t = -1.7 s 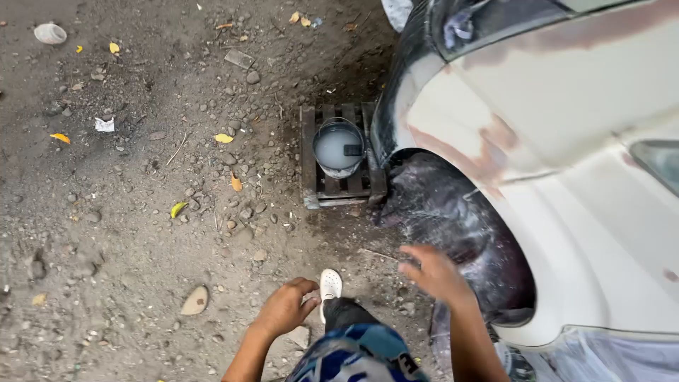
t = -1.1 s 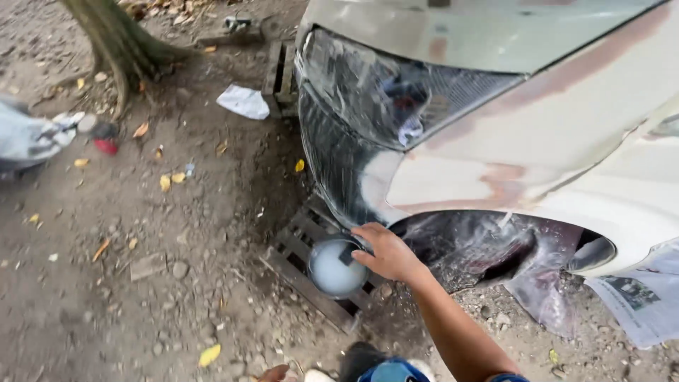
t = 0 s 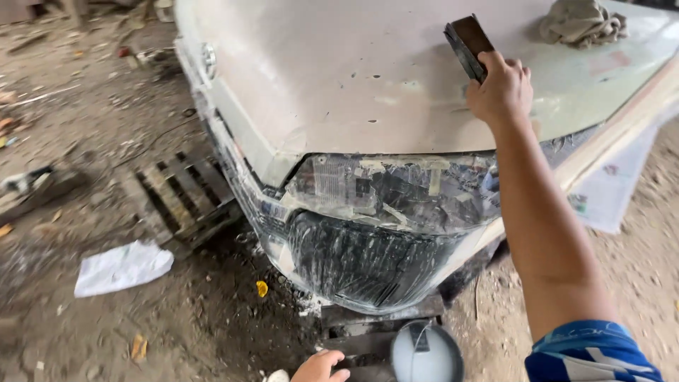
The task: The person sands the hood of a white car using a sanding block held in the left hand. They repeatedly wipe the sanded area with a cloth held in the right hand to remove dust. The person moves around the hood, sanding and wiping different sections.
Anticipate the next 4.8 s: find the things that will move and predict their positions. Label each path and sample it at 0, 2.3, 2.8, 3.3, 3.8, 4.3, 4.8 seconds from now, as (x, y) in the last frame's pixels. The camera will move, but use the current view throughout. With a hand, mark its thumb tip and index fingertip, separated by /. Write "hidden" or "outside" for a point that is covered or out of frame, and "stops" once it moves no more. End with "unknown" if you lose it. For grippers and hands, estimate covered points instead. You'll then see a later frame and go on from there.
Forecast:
dark rectangular sanding block: (473, 51) hidden (414, 35) (480, 38) outside outside outside
crumpled gray cloth: (581, 23) (412, 370) (464, 357) (536, 20) outside outside outside
right hand: (475, 84)/(485, 54) (402, 365)/(412, 367) (489, 350)/(473, 339) (507, 22)/(523, 5) (594, 4)/outside outside (608, 2)/outside

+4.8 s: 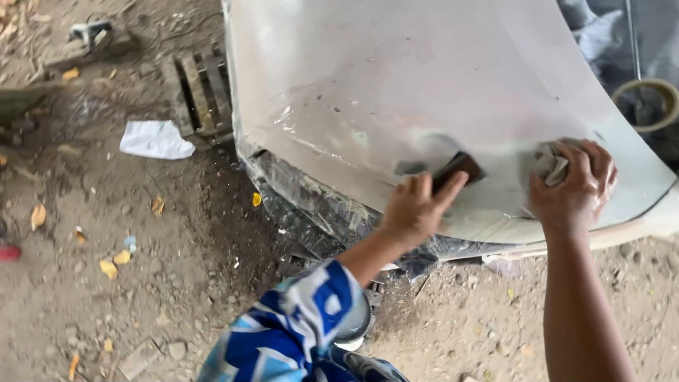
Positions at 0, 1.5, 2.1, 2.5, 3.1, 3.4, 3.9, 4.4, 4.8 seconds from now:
dark rectangular sanding block: (442, 183) (314, 147) (365, 185) (424, 196) (349, 121) (461, 151) (447, 135) (532, 119) (553, 125)
crumpled gray cloth: (554, 164) (553, 162) (558, 159) (558, 163) (551, 160) (560, 165) (520, 110) (576, 177) (585, 190)
left hand: (429, 164)/(419, 187) (322, 137)/(330, 156) (370, 194)/(365, 177) (406, 181)/(408, 191) (373, 126)/(367, 140) (467, 139)/(447, 146) (488, 160)/(507, 151) (504, 140)/(547, 130) (529, 143)/(580, 133)
right hand: (541, 178)/(556, 159) (547, 175)/(563, 167) (555, 178)/(566, 167) (553, 178)/(567, 168) (543, 168)/(563, 153) (548, 173)/(564, 153) (518, 117)/(550, 102) (573, 166)/(592, 169) (594, 176)/(612, 184)

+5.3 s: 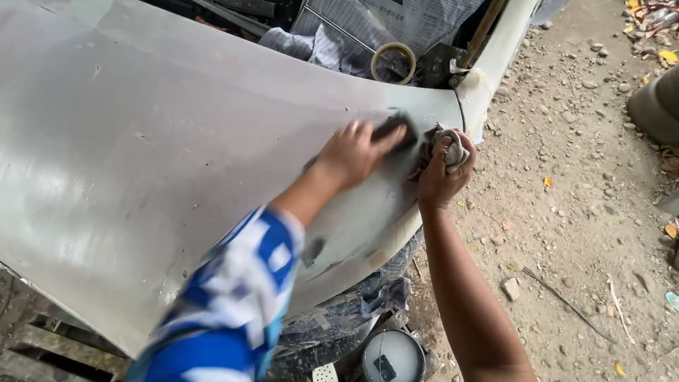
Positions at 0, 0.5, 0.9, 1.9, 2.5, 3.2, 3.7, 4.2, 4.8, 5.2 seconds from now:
dark rectangular sanding block: (377, 142) (350, 179) (365, 144) (265, 166) (300, 157) (313, 137) (385, 196) (370, 179) (373, 174) (365, 170)
crumpled gray cloth: (446, 150) (447, 148) (437, 147) (428, 146) (420, 143) (330, 119) (428, 107) (380, 115) (296, 173) (296, 139)
left hand: (372, 161)/(395, 137) (353, 185)/(369, 156) (364, 160)/(372, 128) (295, 161)/(281, 164) (321, 158)/(303, 158) (337, 144)/(331, 125) (421, 169)/(420, 169) (390, 173)/(384, 142) (349, 193)/(283, 155) (308, 137)/(296, 139)
right hand: (447, 140)/(456, 135) (445, 137)/(454, 132) (430, 134)/(440, 132) (418, 147)/(430, 134) (410, 143)/(423, 134) (327, 129)/(336, 113) (417, 108)/(427, 95) (369, 105)/(379, 96) (369, 195)/(359, 152) (357, 187)/(339, 159)

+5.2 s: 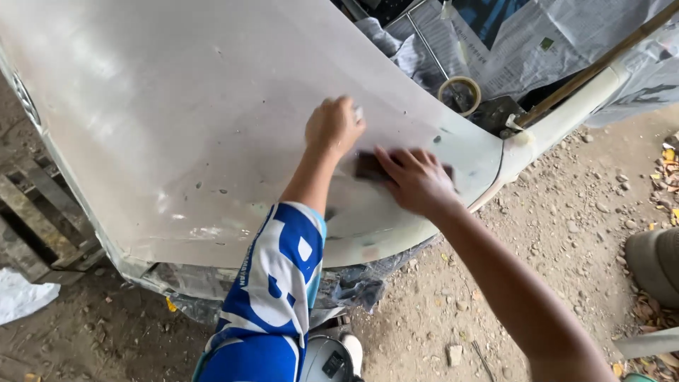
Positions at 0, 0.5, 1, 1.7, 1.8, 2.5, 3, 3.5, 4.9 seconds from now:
dark rectangular sanding block: (398, 168) (375, 125) (377, 112) (436, 154) (418, 124) (419, 130) (406, 131) (403, 160) (379, 163)
crumpled gray cloth: (352, 112) (405, 102) (295, 176) (294, 170) (294, 167) (296, 174) (296, 174) (295, 171) (271, 176)
left hand: (363, 116)/(352, 113) (400, 108)/(388, 99) (306, 181)/(288, 162) (307, 177)/(289, 158) (307, 177)/(290, 158) (309, 181)/(293, 162) (304, 184)/(292, 166) (303, 181)/(290, 161) (279, 180)/(261, 168)
right hand: (384, 179)/(381, 147) (369, 150)/(371, 131) (367, 134)/(362, 96) (420, 163)/(418, 127) (405, 140)/(404, 104) (408, 140)/(408, 102) (396, 147)/(389, 110) (385, 176)/(374, 142) (368, 181)/(353, 144)

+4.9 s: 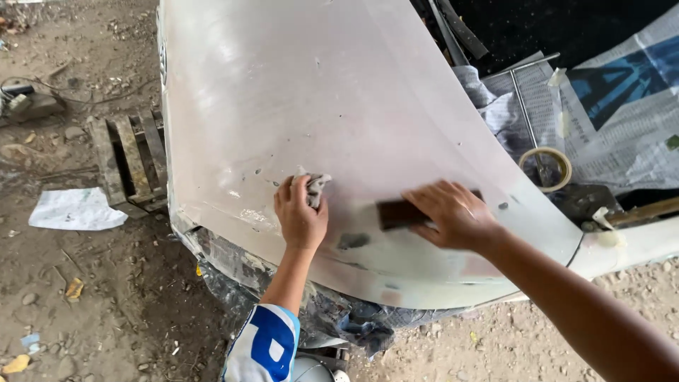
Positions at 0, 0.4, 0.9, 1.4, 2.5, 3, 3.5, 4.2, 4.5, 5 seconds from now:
dark rectangular sanding block: (422, 210) (394, 176) (396, 192) (422, 197) (465, 214) (485, 200) (486, 181) (476, 187) (467, 164) (458, 153)
right hand: (405, 224)/(402, 183) (382, 192)/(381, 156) (379, 207)/(379, 169) (402, 210)/(403, 172) (436, 221)/(449, 185) (455, 204)/(474, 172) (459, 189)/(484, 159) (452, 195)/(469, 162) (443, 184)/(459, 153) (433, 171)/(451, 143)

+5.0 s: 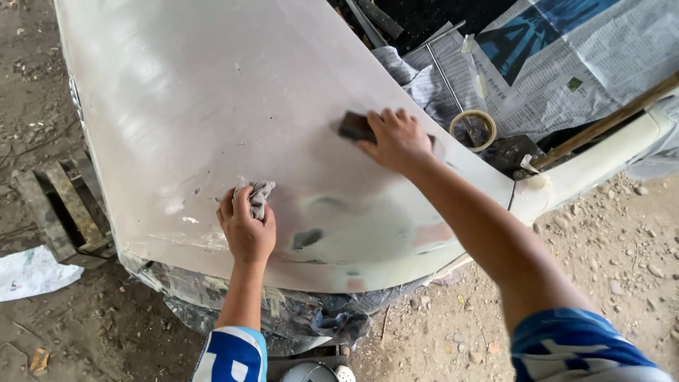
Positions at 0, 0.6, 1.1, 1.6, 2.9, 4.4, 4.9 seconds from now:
dark rectangular sanding block: (380, 132) (390, 154) (363, 167) (351, 213) (343, 163) (341, 118) (324, 96)
crumpled gray cloth: (257, 197) (261, 196) (266, 196) (347, 149) (411, 129) (414, 103) (415, 101)
left hand: (265, 203)/(253, 188) (266, 205)/(256, 189) (272, 204)/(258, 186) (354, 149)/(339, 148) (352, 165)/(349, 130) (351, 143)/(359, 106) (336, 114)/(334, 81)
right hand: (364, 154)/(376, 124) (374, 175)/(380, 141) (343, 181)/(346, 146) (376, 159)/(376, 133) (405, 139)/(407, 120) (405, 106)/(409, 90) (407, 101)/(412, 86)

